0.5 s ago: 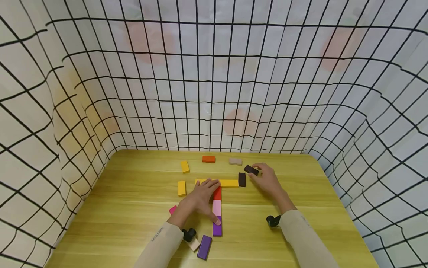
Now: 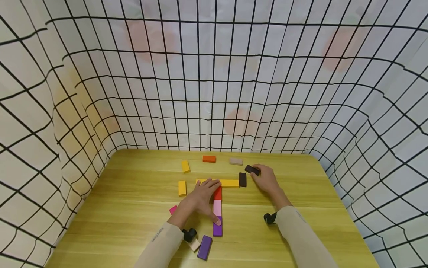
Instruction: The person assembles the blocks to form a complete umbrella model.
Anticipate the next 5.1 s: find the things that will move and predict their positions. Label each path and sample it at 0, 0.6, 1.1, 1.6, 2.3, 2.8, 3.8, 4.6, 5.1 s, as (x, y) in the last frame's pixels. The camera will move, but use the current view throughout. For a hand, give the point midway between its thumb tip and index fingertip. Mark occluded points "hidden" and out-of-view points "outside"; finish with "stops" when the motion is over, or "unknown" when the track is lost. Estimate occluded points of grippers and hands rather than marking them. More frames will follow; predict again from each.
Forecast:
black block: (252, 170) (251, 167) (246, 165) (239, 165) stops
right hand: (255, 169) (253, 166) (248, 164) (240, 164) (238, 167) (237, 171) (237, 171) (237, 166) (235, 162)

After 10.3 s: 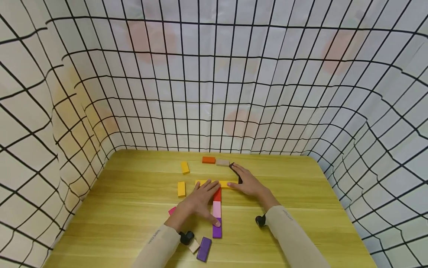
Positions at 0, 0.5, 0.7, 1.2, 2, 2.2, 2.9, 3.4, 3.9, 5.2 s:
yellow block: (181, 189) (181, 189) (181, 189) (181, 189) (182, 188) (182, 186) (188, 179) (189, 180) (190, 179) hidden
left hand: (223, 202) (210, 194) (200, 190) (188, 189) (187, 188) (188, 187) (193, 179) stops

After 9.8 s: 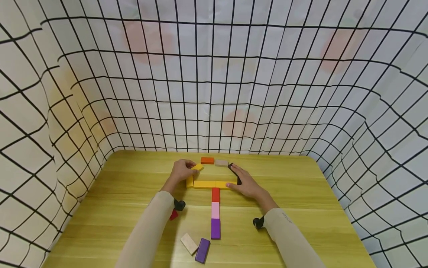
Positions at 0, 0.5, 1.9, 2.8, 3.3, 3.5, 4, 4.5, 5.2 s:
left hand: (201, 168) (200, 168) (209, 166) (217, 172) (216, 172) (215, 173) (218, 176) (219, 182) unknown

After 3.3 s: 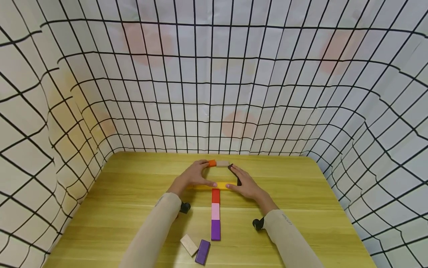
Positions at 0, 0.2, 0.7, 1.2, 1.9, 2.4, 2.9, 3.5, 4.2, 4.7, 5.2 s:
left hand: (216, 173) (215, 173) (218, 176) (219, 183) unknown

